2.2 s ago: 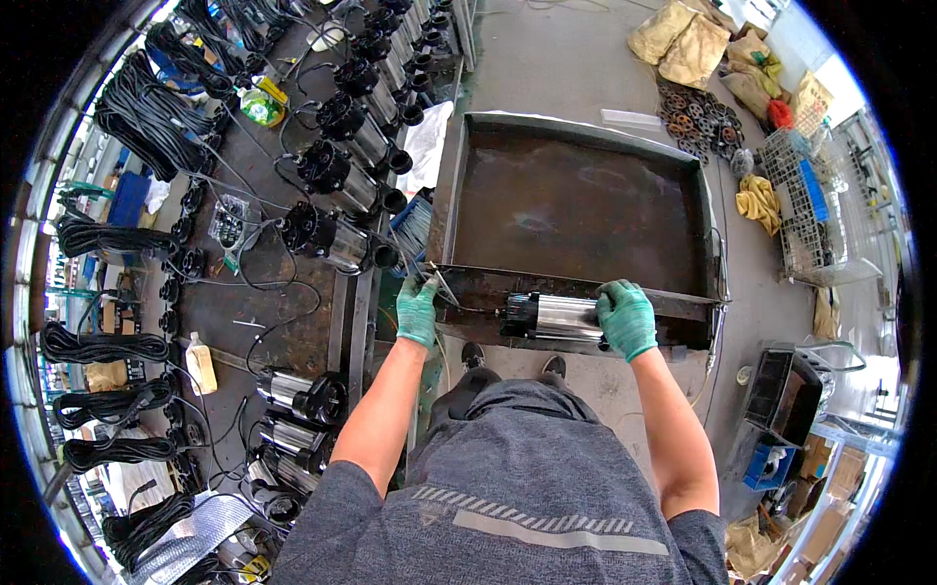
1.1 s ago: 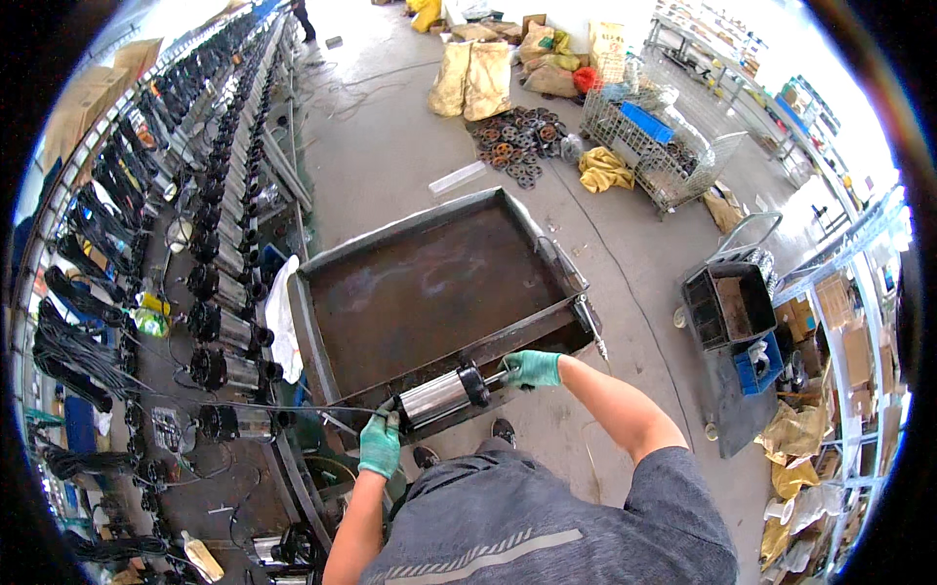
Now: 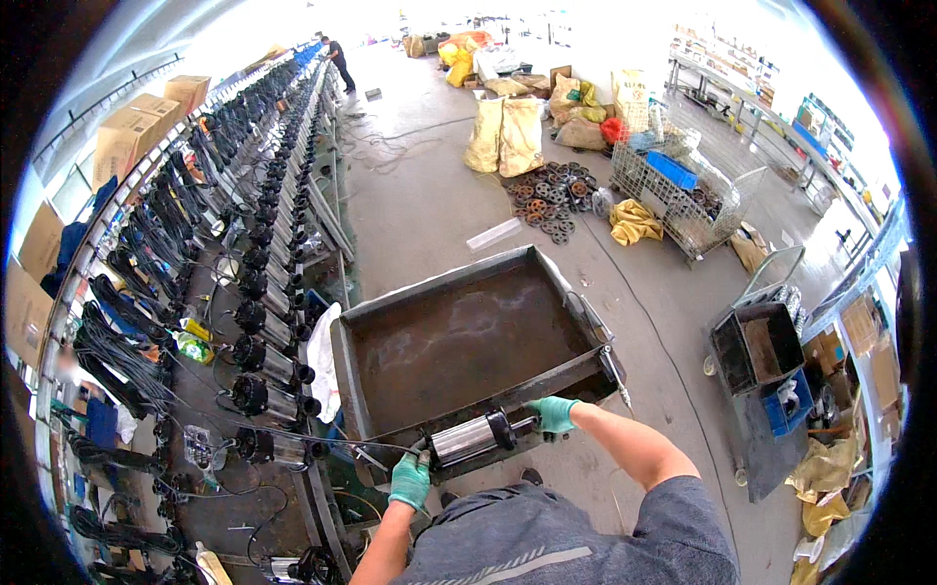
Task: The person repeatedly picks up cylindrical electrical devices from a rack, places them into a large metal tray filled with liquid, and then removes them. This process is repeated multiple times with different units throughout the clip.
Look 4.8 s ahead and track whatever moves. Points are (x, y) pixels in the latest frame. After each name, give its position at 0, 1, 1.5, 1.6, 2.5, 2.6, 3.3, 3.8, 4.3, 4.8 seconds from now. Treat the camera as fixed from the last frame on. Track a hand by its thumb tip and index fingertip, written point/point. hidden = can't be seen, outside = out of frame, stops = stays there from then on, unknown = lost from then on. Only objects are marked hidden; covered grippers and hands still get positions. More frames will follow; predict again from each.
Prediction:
steel and black submersible pump: (467, 440) (466, 441) (470, 437) (489, 430) (526, 404) (525, 404) (454, 444) (521, 407) (523, 407) (448, 451)
metal air fitting tube: (526, 424) (524, 424) (575, 386) (599, 375) hidden hidden hidden hidden hidden hidden
left hand: (425, 453)/(425, 444) (427, 453)/(425, 444) (360, 447)/(376, 458) (334, 446)/(356, 456) (399, 431)/(429, 428) (398, 431)/(429, 428) (353, 460)/(360, 463) (374, 437)/(399, 428) (368, 435)/(405, 426) (272, 474)/(307, 479)
right hand: (539, 431)/(520, 418) (528, 427)/(523, 421) (588, 389)/(585, 383) (610, 380)/(608, 373) (569, 393)/(572, 385) (564, 393)/(568, 383) (484, 427)/(494, 410) (556, 402)/(559, 396) (555, 408)/(558, 388) (532, 407)/(508, 402)

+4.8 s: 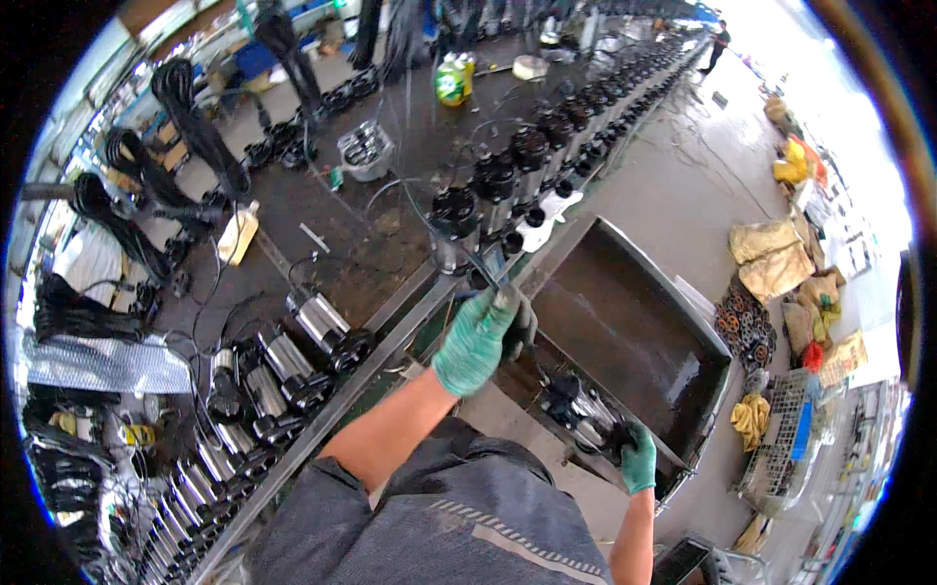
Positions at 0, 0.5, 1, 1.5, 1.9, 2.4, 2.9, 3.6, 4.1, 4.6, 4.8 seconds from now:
steel and black submersible pump: (586, 415) (371, 292) stops
steel and black submersible pump: (455, 227) (455, 227) (455, 227) (455, 227) (455, 227) (455, 227) (455, 227) (455, 227) (464, 253) (555, 402) (558, 414)
left hand: (512, 289)/(520, 324) (283, 166)/(302, 174) (298, 239)/(295, 234) (385, 244)/(388, 239) (387, 245)/(389, 236) (386, 235)/(383, 236) (379, 242)/(377, 235) (372, 186)/(370, 203) (451, 214)/(458, 238) (549, 341)/(547, 374) (535, 356)/(531, 366)
right hand: (627, 446)/(624, 425) (437, 318)/(434, 316) (395, 304)/(393, 284) (531, 379)/(529, 374) (586, 453)/(584, 448) (575, 460)/(574, 455) (574, 473)/(573, 468) (556, 520)/(555, 518) (558, 511)/(556, 509) (571, 442)/(584, 413) (607, 459)/(603, 442)

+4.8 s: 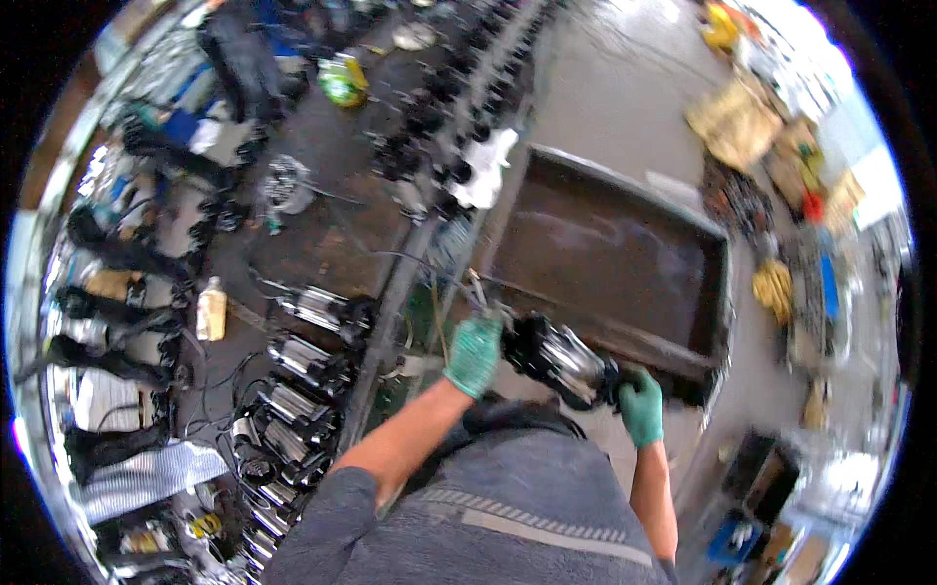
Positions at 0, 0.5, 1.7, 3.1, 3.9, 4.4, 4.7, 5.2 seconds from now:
steel and black submersible pump: (559, 361) (572, 348) (554, 340) stops
metal air fitting tube: hidden hidden (706, 391) (616, 370) stops
left hand: (505, 315)/(508, 326) (499, 313)/(495, 337) (531, 347)/(505, 318) stops
right hand: (626, 390)/(617, 374) (619, 351)/(624, 341) (696, 395)/(693, 394) (632, 364)/(630, 369) (629, 364)/(625, 360) (633, 367)/(623, 371) stops

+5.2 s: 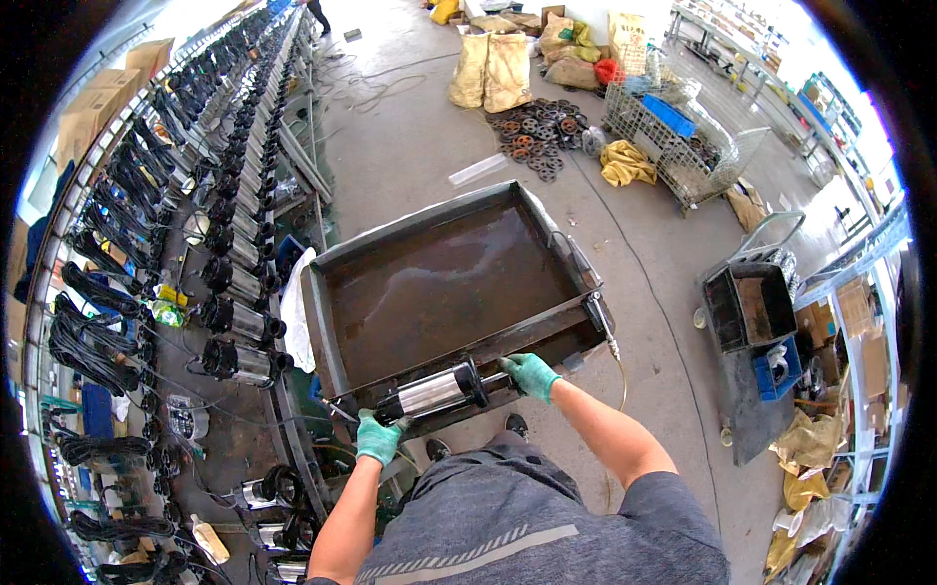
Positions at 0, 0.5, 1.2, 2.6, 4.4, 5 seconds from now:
air hose with metal coupler: (609, 338) (609, 338) (609, 338) (561, 405) (612, 338) (587, 339)
left hand: (407, 420)/(378, 412) (407, 421)/(378, 413) (407, 421)/(376, 415) (407, 423)/(373, 415) (412, 421)/(381, 414) (350, 399)/(346, 404)
right hand: (500, 361)/(502, 373) (502, 379)/(499, 372) (508, 375)/(497, 357) (525, 356)/(520, 363) (595, 295)/(600, 289) (444, 363)/(446, 356)

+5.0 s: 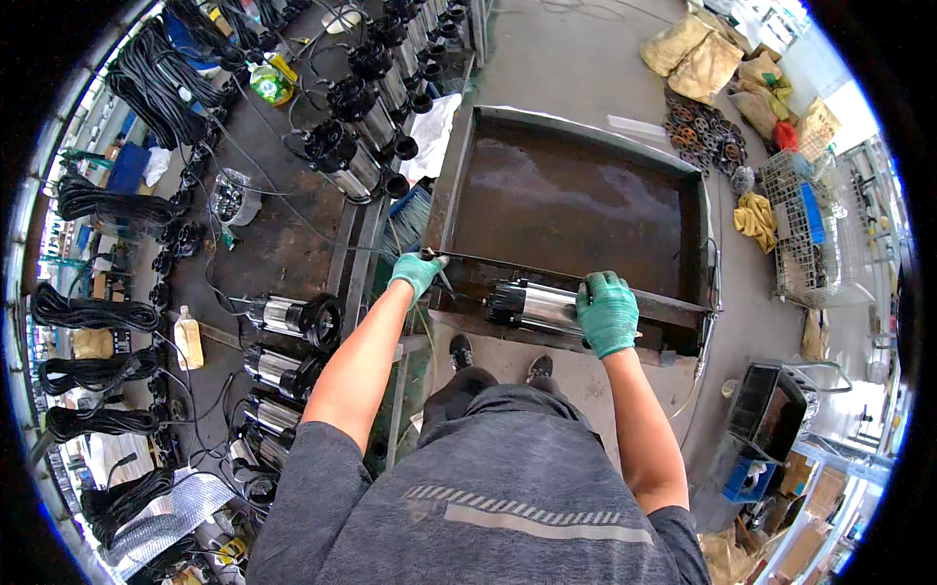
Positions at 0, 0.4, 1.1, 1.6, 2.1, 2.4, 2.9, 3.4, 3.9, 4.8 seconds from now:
metal air fitting tube: (441, 275) (447, 286) (467, 294) (471, 294) (472, 294) (471, 293) (469, 295) (464, 293) stops
left hand: (445, 259)/(434, 260) (445, 274)/(436, 276) (447, 282)/(446, 284) (451, 276)/(456, 287) (458, 305)/(458, 291) (456, 287)/(462, 286) (453, 282)/(463, 282) (449, 277)/(449, 284) (450, 296)/(451, 298) (446, 292)/(447, 279)

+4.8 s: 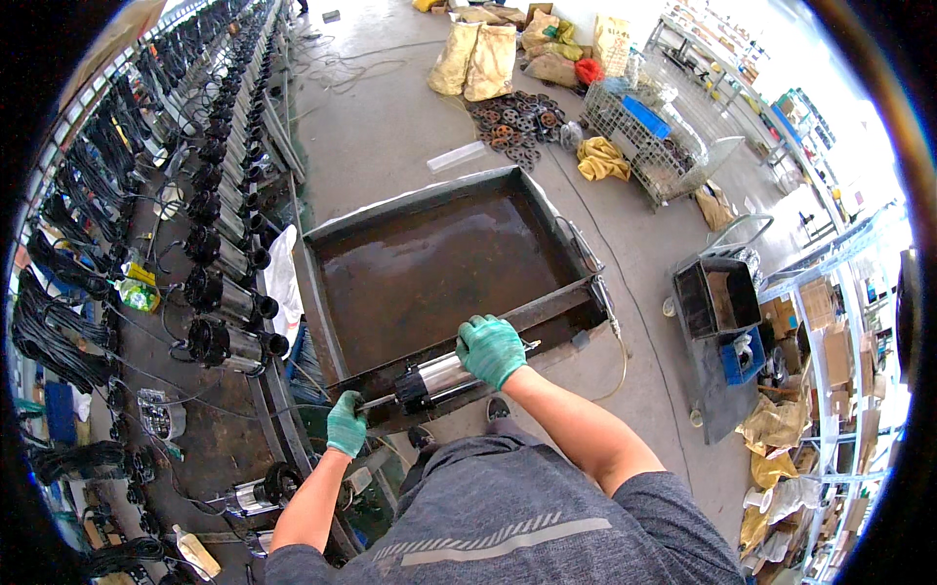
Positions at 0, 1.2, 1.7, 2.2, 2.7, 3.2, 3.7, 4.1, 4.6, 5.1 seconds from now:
steel and black submersible pump: (444, 376) (446, 375) (448, 374) (448, 373) (449, 372) (458, 371) (470, 364) (470, 364) (442, 376) (450, 375)
air hose with metal coupler: (613, 320) (613, 320) (613, 320) (613, 320) (613, 320) (613, 320) (599, 317) (448, 346) (369, 466) (358, 451)
left hand: (367, 409)/(361, 398) (373, 419)/(374, 405) (366, 419)/(359, 408) (364, 408)/(369, 413) (367, 415)/(364, 403) (362, 416)/(354, 393) (345, 418)/(330, 406) (431, 371)/(423, 347) (326, 410)/(338, 420) (344, 398)/(352, 411)
right hand: (465, 341)/(470, 338) (464, 341)/(469, 338) (464, 342)/(469, 338) (462, 341)/(467, 337) (461, 342)/(466, 338) (468, 334)/(472, 327) (594, 318)/(593, 324) (475, 398)/(470, 385) (472, 351)/(468, 342) (480, 338)/(476, 334)

